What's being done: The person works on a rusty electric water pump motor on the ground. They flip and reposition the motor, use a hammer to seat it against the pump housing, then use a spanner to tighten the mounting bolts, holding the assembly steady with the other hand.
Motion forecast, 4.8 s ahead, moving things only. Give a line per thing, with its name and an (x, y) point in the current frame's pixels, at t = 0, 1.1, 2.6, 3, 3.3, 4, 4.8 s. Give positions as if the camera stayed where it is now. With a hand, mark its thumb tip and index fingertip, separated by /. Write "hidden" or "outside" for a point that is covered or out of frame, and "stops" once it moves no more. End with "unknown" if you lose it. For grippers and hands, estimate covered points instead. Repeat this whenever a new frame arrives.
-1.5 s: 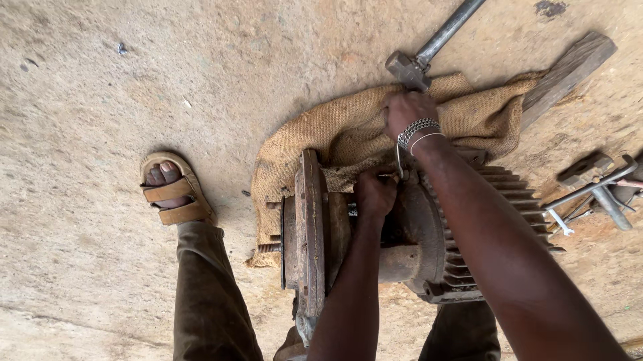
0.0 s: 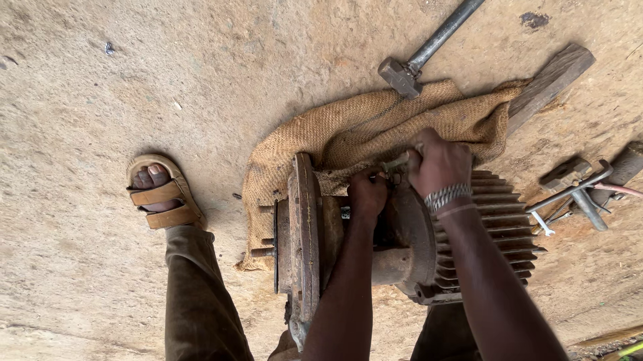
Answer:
silver open-ended spanner: (401, 160) (403, 179) (441, 179) (442, 178) (440, 178) (427, 171) (444, 173)
left hand: (381, 174)/(379, 172) (386, 180)/(386, 176) (367, 161)/(366, 172) (366, 165)/(361, 170) (366, 165)/(362, 164) (353, 168)/(350, 164) (378, 171)/(375, 170)
right hand: (410, 154)/(415, 151) (417, 169)/(418, 167) (455, 187)/(456, 187) (454, 186)/(455, 184) (452, 186)/(454, 183) (437, 187)/(435, 179) (459, 189)/(457, 183)

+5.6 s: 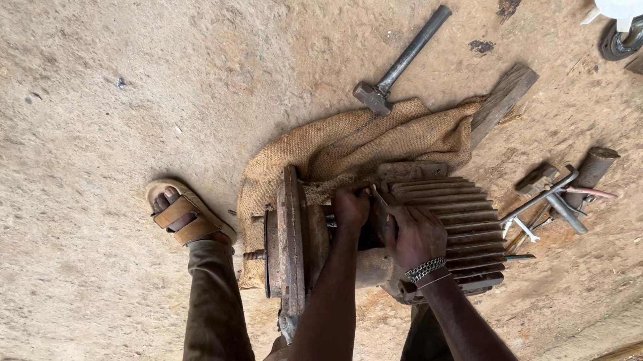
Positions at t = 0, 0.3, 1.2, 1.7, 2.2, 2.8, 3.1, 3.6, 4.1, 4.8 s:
silver open-ended spanner: (383, 202) (384, 193) (429, 196) (398, 194) (386, 195) (359, 155) (424, 173) (447, 109) stops
left hand: (367, 189)/(369, 184) (372, 191)/(371, 187) (370, 186)/(367, 186) (362, 183)/(359, 183) (365, 188)/(362, 191) (363, 185)/(358, 187) (369, 184)/(364, 182) (361, 178)/(355, 192) stops
right hand: (393, 217)/(392, 210) (397, 194)/(396, 187) (442, 192)/(439, 191) (410, 200)/(413, 194) (395, 199)/(399, 193) (353, 126)/(357, 128) (427, 169)/(424, 174) (416, 213)/(425, 200) stops

